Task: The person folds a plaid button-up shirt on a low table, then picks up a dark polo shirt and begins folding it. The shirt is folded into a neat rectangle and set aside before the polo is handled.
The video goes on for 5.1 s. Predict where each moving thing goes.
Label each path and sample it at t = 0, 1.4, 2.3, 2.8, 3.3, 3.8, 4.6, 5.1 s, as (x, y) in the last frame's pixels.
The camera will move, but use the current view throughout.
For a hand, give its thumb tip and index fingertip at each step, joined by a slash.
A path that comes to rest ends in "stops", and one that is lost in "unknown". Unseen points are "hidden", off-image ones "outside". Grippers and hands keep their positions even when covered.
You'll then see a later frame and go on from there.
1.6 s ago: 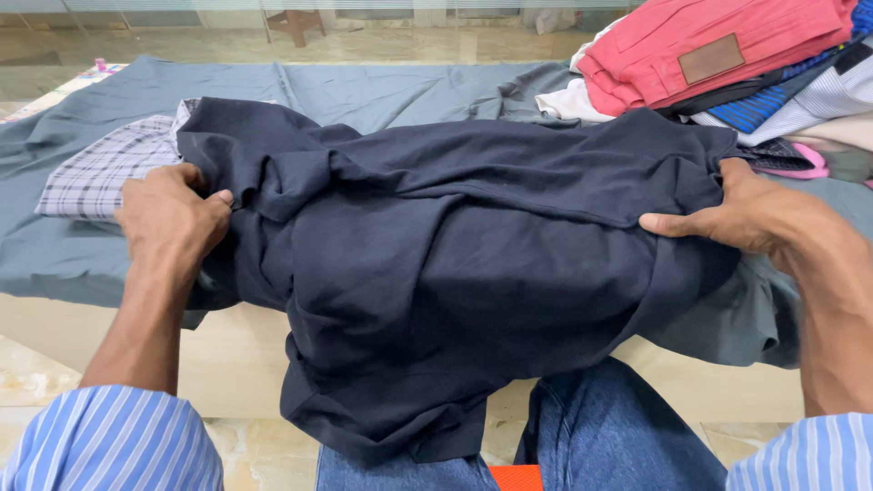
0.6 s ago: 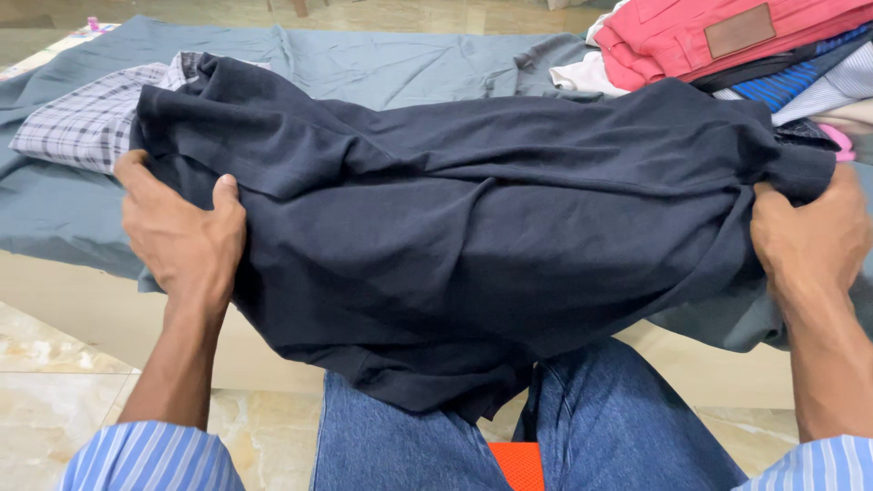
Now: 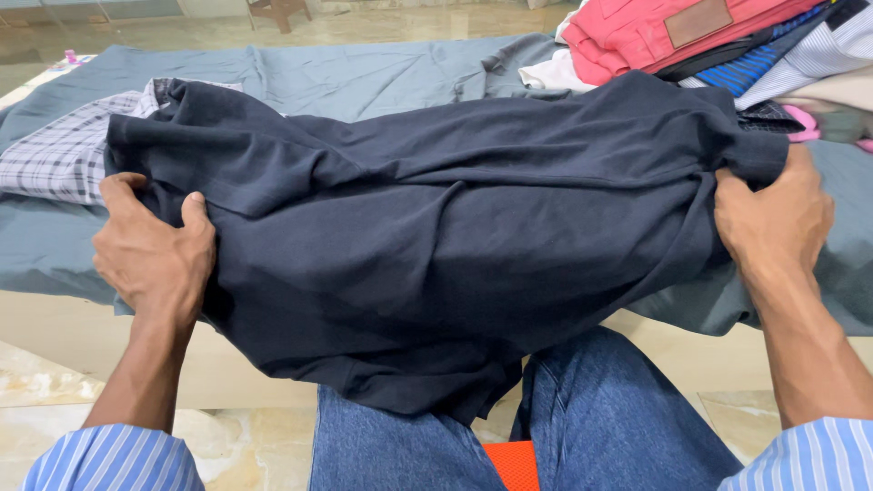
dark navy polo shirt: (443, 232) (390, 236) (390, 236) (390, 236) (390, 236) (390, 236) (390, 236) (459, 244)
folded plaid button-up shirt: (68, 143) (68, 143) (60, 142) (65, 113) outside outside outside outside
left hand: (195, 197)/(134, 179) (122, 169)/(103, 213) (73, 152)/(86, 160) (60, 103)/(83, 107) outside outside outside (266, 178)/(255, 176)
right hand: (728, 175)/(765, 160) (430, 158)/(439, 120) (116, 164)/(61, 113) (88, 189)/(111, 129) (23, 237)/outside (18, 256)/(1, 211) (316, 229)/(307, 212) (522, 195)/(524, 182)

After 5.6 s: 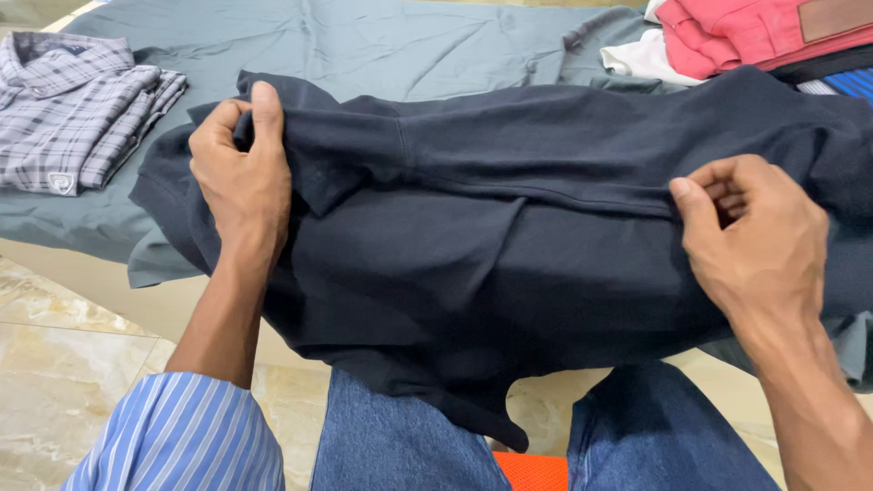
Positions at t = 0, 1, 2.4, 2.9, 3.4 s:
dark navy polo shirt: (505, 232) (503, 214) (509, 232) (506, 224) (496, 221)
left hand: (271, 87)/(270, 139) (333, 106)/(308, 88) (481, 154)/(466, 140) (476, 150)/(465, 139) (652, 178)/(670, 137)
right hand: (681, 186)/(701, 188) (806, 215)/outside unknown

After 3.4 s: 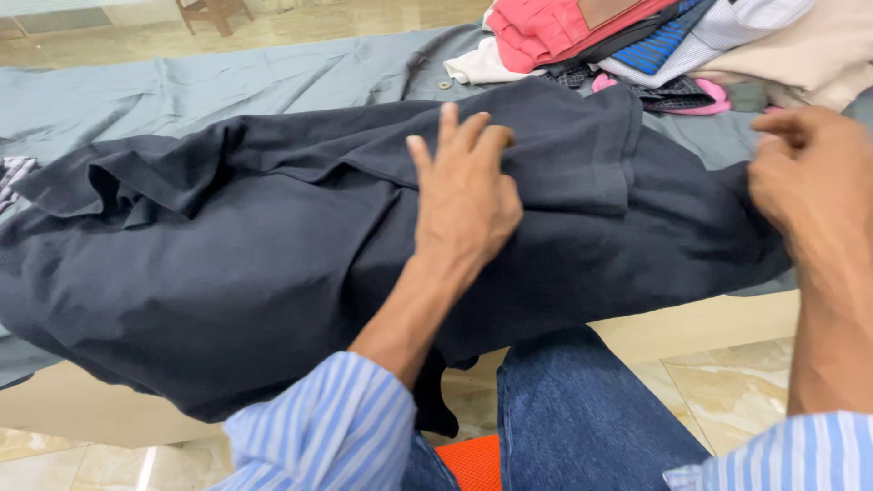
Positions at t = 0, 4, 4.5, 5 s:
dark navy polo shirt: (382, 239) (405, 148) (425, 214) (420, 252)
left hand: (498, 176)/(503, 138) (629, 155)/(624, 83) (605, 164)/(595, 139) (485, 170)/(469, 155)

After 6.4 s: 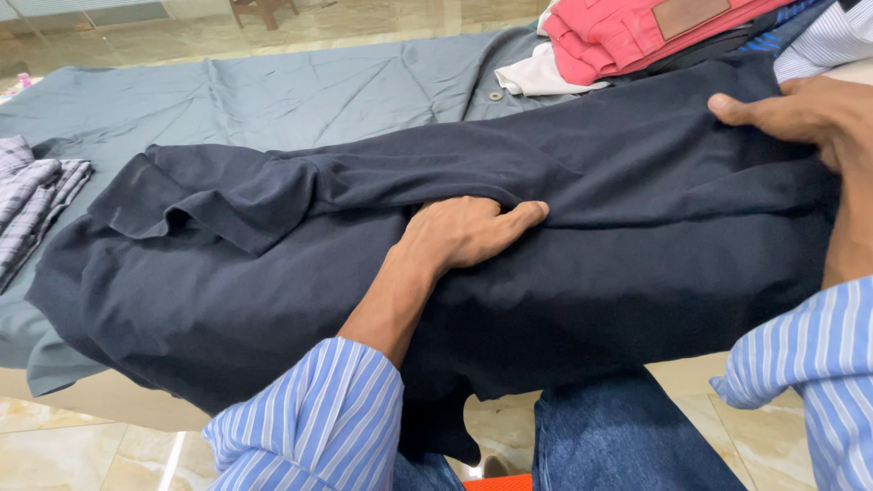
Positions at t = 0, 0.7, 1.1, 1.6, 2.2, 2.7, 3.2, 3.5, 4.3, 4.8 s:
dark navy polo shirt: (450, 280) (457, 280) (457, 278) (420, 257) (418, 256) (422, 258) (414, 261) (415, 261) (437, 259) (450, 241)
left hand: (542, 210)/(494, 230) (561, 236)/(520, 193) (546, 219)/(522, 198) (408, 203)/(380, 209) (157, 166)/(177, 142) (116, 186)/(117, 195) (119, 258)/(107, 259) (173, 261)/(144, 256) (3, 239)/(75, 240) (127, 179)/(111, 180)
right hand: (716, 103)/(791, 89) (778, 126)/(854, 61) (541, 120)/(553, 89) (461, 164)/(471, 147) (464, 177)/(479, 159) (466, 180)/(483, 160) (468, 183)/(483, 162) (467, 181)/(482, 160) (469, 134)/(477, 129) (363, 152)/(366, 146)

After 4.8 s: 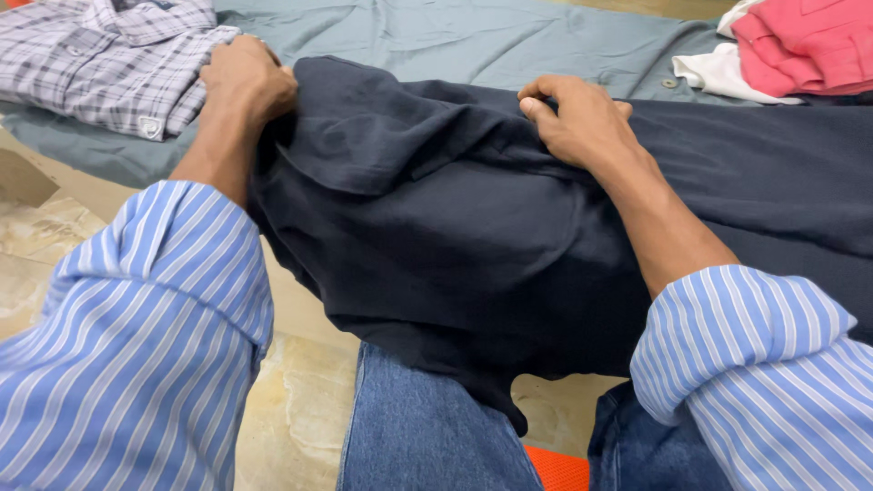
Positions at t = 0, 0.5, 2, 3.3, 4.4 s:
dark navy polo shirt: (573, 218) (571, 215) (533, 200) (553, 191) (562, 213)
left hand: (287, 78)/(273, 75) (290, 87)/(303, 60) (283, 64)/(283, 49) (301, 115)/(296, 111) (325, 117)/(323, 93)
right hand: (527, 103)/(526, 99) (480, 93)/(488, 89) (463, 64)/(468, 42) (358, 86)/(365, 84) (556, 152)/(567, 126)

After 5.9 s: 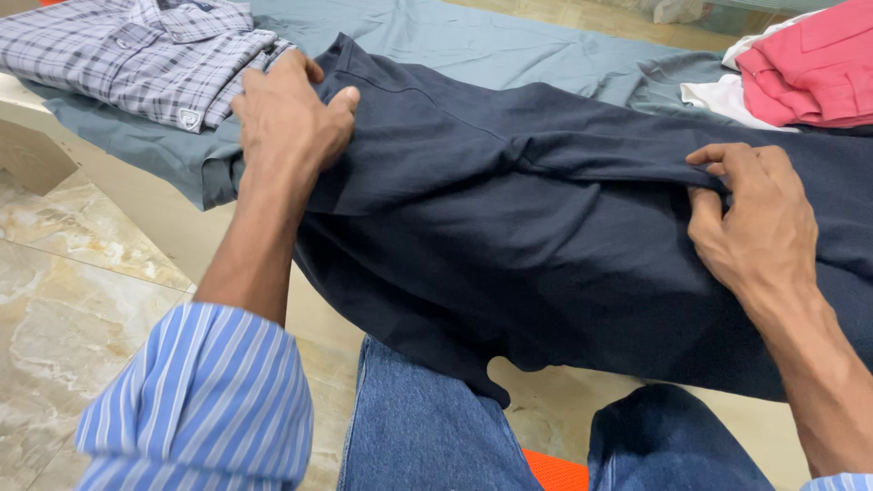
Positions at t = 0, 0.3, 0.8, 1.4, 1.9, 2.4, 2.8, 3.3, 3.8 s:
dark navy polo shirt: (580, 218) (586, 220) (588, 229) (576, 222) (567, 221) (546, 218) (519, 212) (525, 219) (528, 216)
left hand: (349, 97)/(308, 73) (375, 68)/(358, 55) (350, 67)/(347, 55) (328, 47)/(329, 51) (169, 55)/(303, 94) (310, 54)/(326, 49) (486, 90)/(483, 82) (839, 243)/(746, 126) (807, 175)/(821, 138)
right hand: (697, 195)/(697, 167) (707, 209)/(697, 172) (700, 211)/(704, 186) (828, 260)/(805, 214) outside outside outside (811, 158)/(822, 129) (863, 195)/(848, 197)

